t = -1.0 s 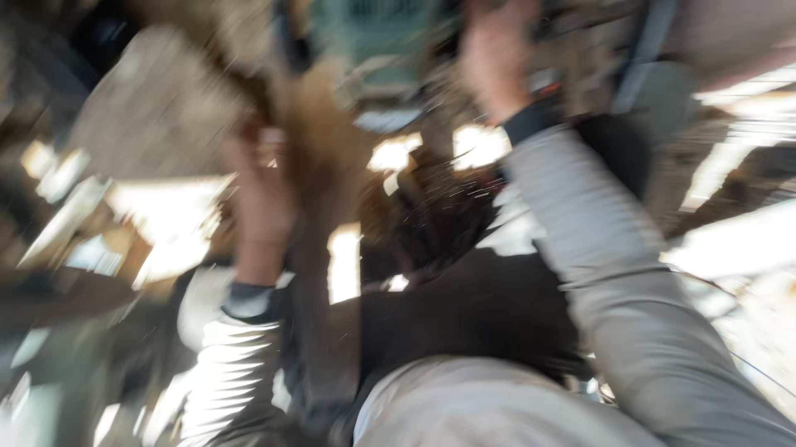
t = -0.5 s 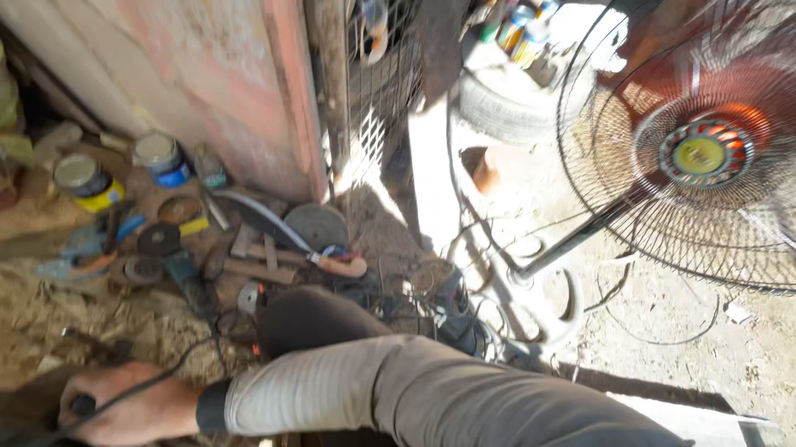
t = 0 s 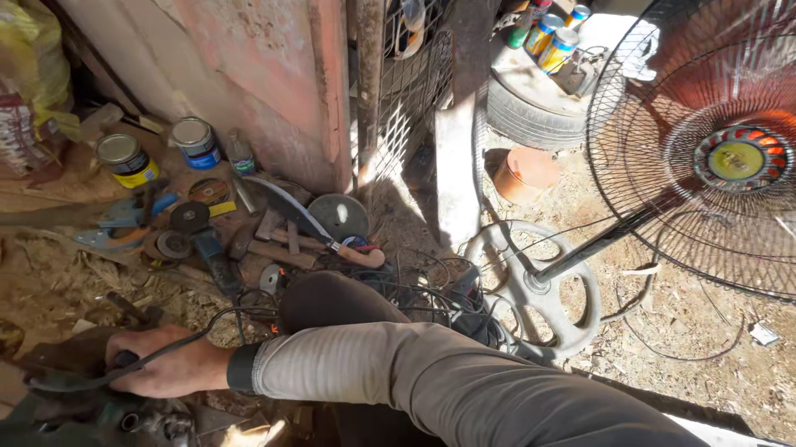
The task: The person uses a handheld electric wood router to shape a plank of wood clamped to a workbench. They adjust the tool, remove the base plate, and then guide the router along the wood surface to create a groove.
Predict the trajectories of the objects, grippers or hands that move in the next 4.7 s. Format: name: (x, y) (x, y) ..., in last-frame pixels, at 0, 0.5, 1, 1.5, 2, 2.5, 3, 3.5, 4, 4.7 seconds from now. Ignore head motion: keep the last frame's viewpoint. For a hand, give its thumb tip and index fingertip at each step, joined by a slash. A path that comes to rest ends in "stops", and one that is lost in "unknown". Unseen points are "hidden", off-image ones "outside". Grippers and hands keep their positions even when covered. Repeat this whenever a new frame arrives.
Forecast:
green electric wood router: (77, 404) outside outside outside outside outside stops
left hand: (41, 385)/(22, 391) outside outside outside outside outside outside outside outside outside
right hand: (109, 386)/(111, 373) (105, 367)/(111, 362) (102, 371)/(106, 363) (108, 363)/(101, 357) (125, 367)/(119, 355) (134, 371)/(132, 357) (137, 371)/(134, 355) (134, 369)/(133, 355) (134, 369)/(130, 360) (127, 369)/(128, 362)

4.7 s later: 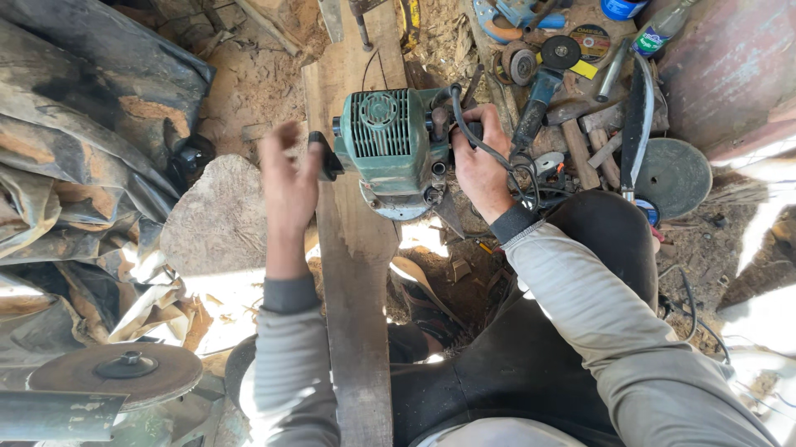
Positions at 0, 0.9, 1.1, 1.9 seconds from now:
left hand: (314, 136)/(296, 122) outside outside (328, 130)/(323, 139)

